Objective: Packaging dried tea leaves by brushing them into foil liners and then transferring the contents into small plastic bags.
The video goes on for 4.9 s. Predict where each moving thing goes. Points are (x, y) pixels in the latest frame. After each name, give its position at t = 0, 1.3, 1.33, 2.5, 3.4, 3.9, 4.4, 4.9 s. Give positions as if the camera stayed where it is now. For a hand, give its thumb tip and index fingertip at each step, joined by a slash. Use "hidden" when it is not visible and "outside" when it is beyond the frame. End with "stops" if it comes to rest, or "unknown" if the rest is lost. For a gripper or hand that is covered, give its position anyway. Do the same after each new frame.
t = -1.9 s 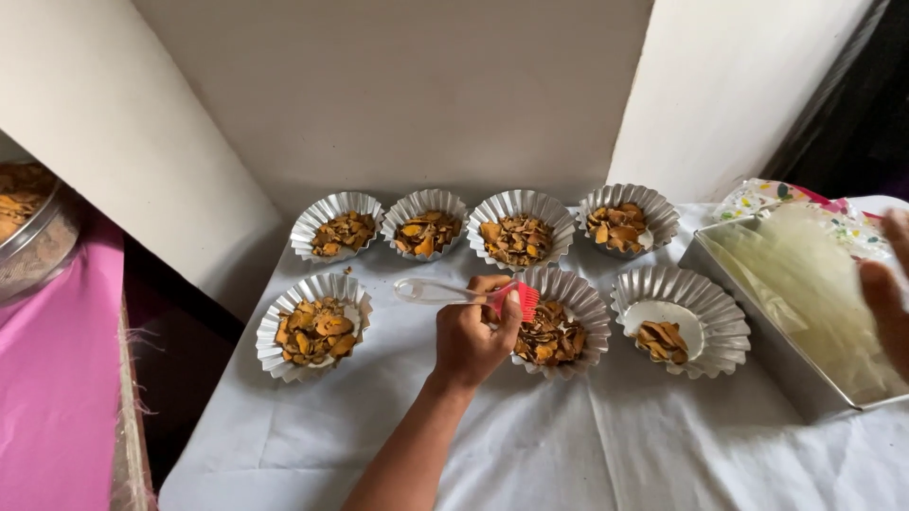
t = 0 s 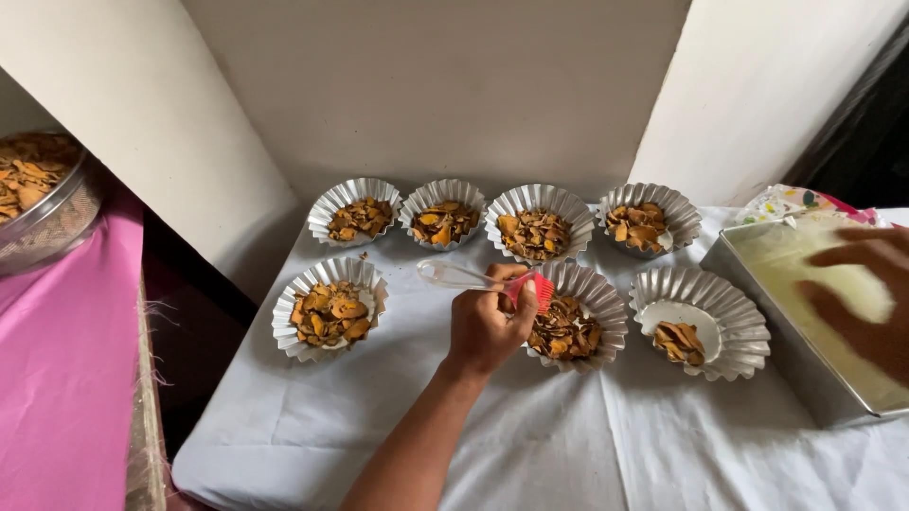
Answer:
red silicone brush with clear handle: (490, 284) (470, 299) (474, 303) (474, 294) (486, 293) (472, 303) (498, 297) (496, 293)
pinch of dried orange-brown slices: hidden (578, 301) (579, 301) (569, 321) (574, 322) (574, 306) (670, 317) (632, 317)
right hand: (806, 282)/(812, 263) (586, 301)/(584, 296) (587, 302)/(585, 294) (570, 327)/(572, 322) (575, 330)/(577, 321) (585, 305)/(583, 298) (679, 313)/(675, 318) (601, 339)/(598, 337)

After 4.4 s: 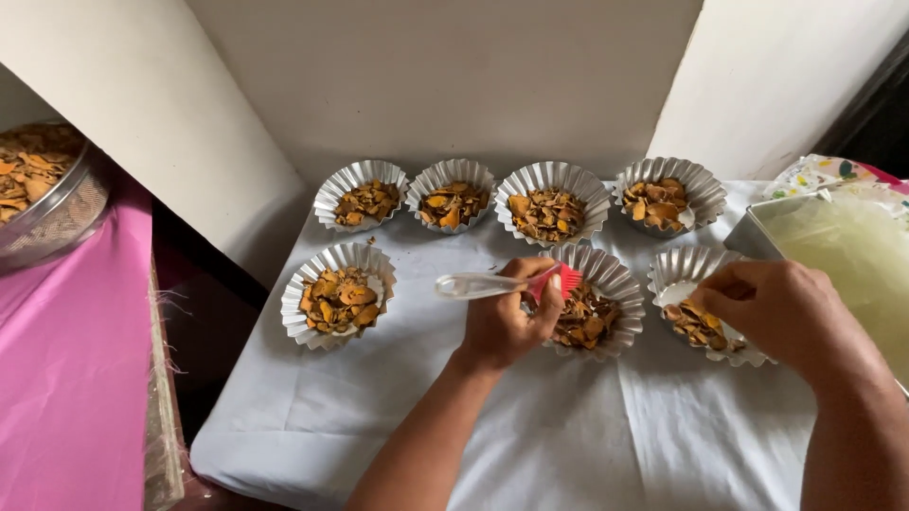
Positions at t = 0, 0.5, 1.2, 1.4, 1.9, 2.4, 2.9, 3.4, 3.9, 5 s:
red silicone brush with clear handle: (511, 284) (509, 279) (511, 268) (488, 276) (502, 270) (506, 265) (522, 268) (517, 273) (528, 290) (512, 280)
pinch of dried orange-brown slices: (695, 301) (653, 301) (599, 301) (584, 301) (615, 269) (603, 288) (593, 305) (584, 321) (609, 292) hidden
left hand: (555, 279)/(555, 268) (554, 275)/(552, 263) (551, 286)/(546, 279) (541, 272)/(539, 263) (547, 274)/(546, 262) (537, 263)/(537, 246) (548, 271)/(547, 253) (553, 270)/(550, 252) (567, 285)/(572, 270) (558, 276)/(558, 262)
right hand: (704, 296)/(700, 302) (620, 324)/(616, 322) (600, 319)/(598, 314) (592, 307)/(587, 299) (627, 279)/(611, 274) (660, 287)/(654, 282) (579, 333)/(578, 329) (590, 322)/(584, 318) (619, 293)/(602, 276) (612, 333)/(616, 332)

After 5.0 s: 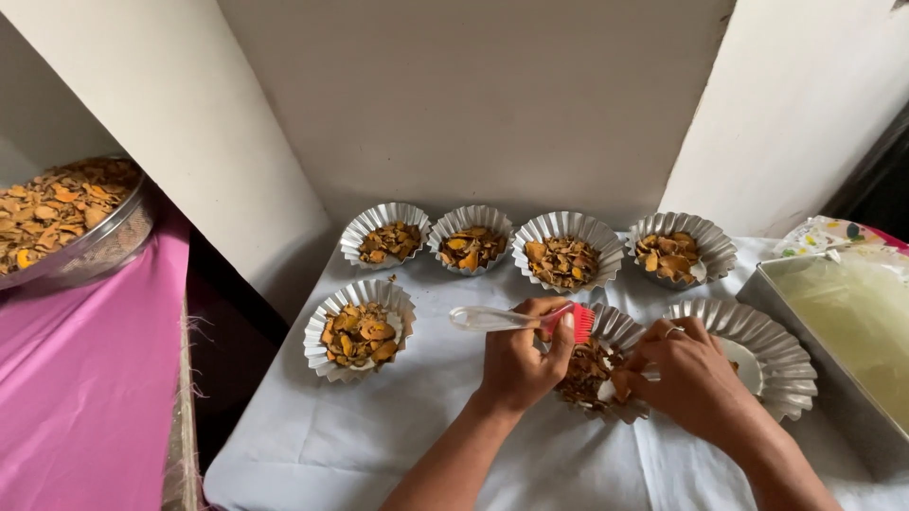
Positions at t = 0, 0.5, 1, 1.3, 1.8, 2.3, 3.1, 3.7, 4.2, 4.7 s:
red silicone brush with clear handle: (525, 321) (546, 323) (523, 312) (511, 311) (519, 330) (547, 331) (518, 320) (522, 322) (537, 326) (523, 319)
pinch of dried orange-brown slices: hidden (626, 343) (623, 340) (621, 339) (618, 337) (631, 337) (615, 344) (605, 349) (619, 334) (701, 344)
left hand: (569, 320)/(570, 306) (583, 331)/(587, 325) (567, 321)/(566, 320) (555, 314)/(550, 304) (569, 330)/(571, 318) (582, 340)/(581, 324) (566, 321)/(563, 308) (569, 322)/(569, 316) (578, 328)/(577, 322) (567, 324)/(565, 316)
right hand: (622, 379)/(625, 378) (627, 340)/(626, 340) (707, 322)/(712, 317) (604, 384)/(594, 360) (622, 335)/(613, 329) (636, 335)/(619, 334) (582, 379)/(591, 380) (599, 361)/(602, 349) (620, 338)/(620, 333) (708, 337)/(719, 334)

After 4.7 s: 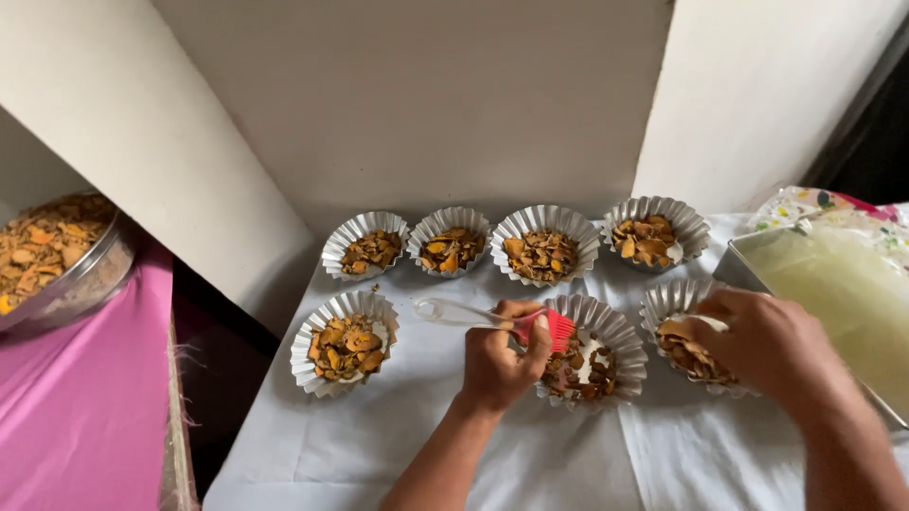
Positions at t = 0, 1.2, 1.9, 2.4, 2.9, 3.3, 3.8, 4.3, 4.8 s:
red silicone brush with clear handle: (498, 321) (480, 319) (492, 309) (494, 304) (487, 308) (496, 325) (528, 325) (535, 323) (473, 298)
pinch of dried orange-brown slices: (680, 328) (578, 332) (678, 324) (624, 336) (575, 346) (593, 328) (683, 318) (619, 340) (563, 360)
left hand: (541, 322)/(540, 313) (530, 319)/(530, 313) (536, 316)/(535, 312) (532, 310)/(531, 309) (530, 311)/(527, 304) (545, 323)/(544, 318) (573, 337)/(575, 329) (569, 353)/(572, 348) (522, 300)/(520, 298)
right hand: (685, 320)/(697, 316) (586, 339)/(582, 331) (679, 325)/(687, 327) (574, 389)/(589, 377) (579, 362)/(572, 353) (598, 325)/(593, 322) (690, 319)/(691, 319) (642, 315)/(640, 315) (549, 385)/(571, 338)

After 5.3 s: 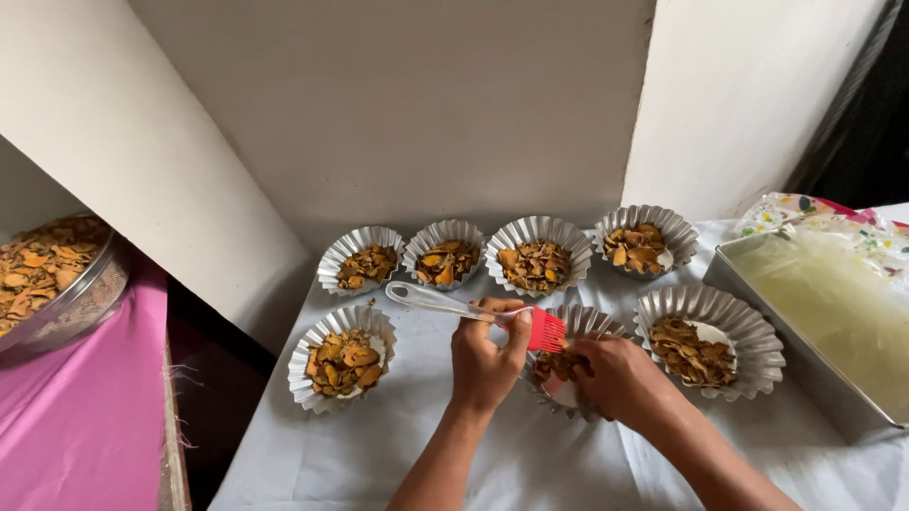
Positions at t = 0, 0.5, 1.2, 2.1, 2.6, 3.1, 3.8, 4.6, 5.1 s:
red silicone brush with clear handle: (480, 312) (485, 316) (539, 344) (470, 315) (474, 324) (504, 321) (478, 309) (478, 310) (465, 323)
pinch of dried orange-brown slices: (564, 361) (579, 336) (671, 328) (565, 351) (586, 336) (690, 333) (617, 350) (549, 366) (589, 326)
left hand: (525, 315)/(522, 313) (525, 316)/(524, 314) (571, 361)/(575, 355) (515, 305)/(512, 299) (525, 316)/(523, 307) (546, 326)/(551, 319) (518, 303)/(519, 297) (516, 303)/(513, 300) (509, 308)/(511, 301)
right hand: (569, 372)/(571, 367) (589, 337)/(578, 325) (671, 325)/(679, 335) (572, 360)/(571, 350) (587, 338)/(581, 334) (703, 340)/(693, 328) (591, 398)/(578, 381) (553, 367)/(549, 360) (592, 328)/(585, 321)

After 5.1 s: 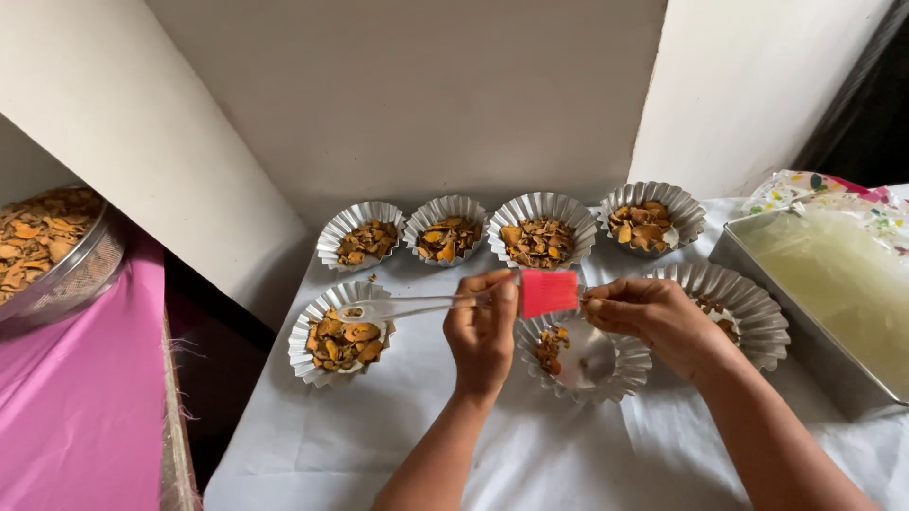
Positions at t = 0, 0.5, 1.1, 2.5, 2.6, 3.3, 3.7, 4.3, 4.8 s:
red silicone brush with clear handle: (466, 301) (499, 304) (488, 293) (487, 292) (488, 291) (476, 309) (467, 290) (496, 287) (480, 281)
pinch of dried orange-brown slices: (591, 305) (597, 305) (672, 310) (543, 359) (544, 356) (595, 325) (674, 306) (686, 317) (696, 326)
left hand: (511, 286)/(513, 279) (542, 302)/(540, 296) (535, 297)/(534, 295) (527, 289)/(524, 287) (527, 289)/(524, 288) (533, 298)/(532, 290) (512, 286)/(516, 280) (538, 299)/(540, 299) (511, 279)/(506, 269)
right hand: (594, 307)/(587, 301) (600, 302)/(593, 298) (683, 304)/(679, 297) (545, 364)/(542, 361) (552, 363)/(536, 360) (596, 338)/(593, 326) (692, 314)/(674, 297) (653, 311)/(642, 289) (538, 363)/(543, 367)

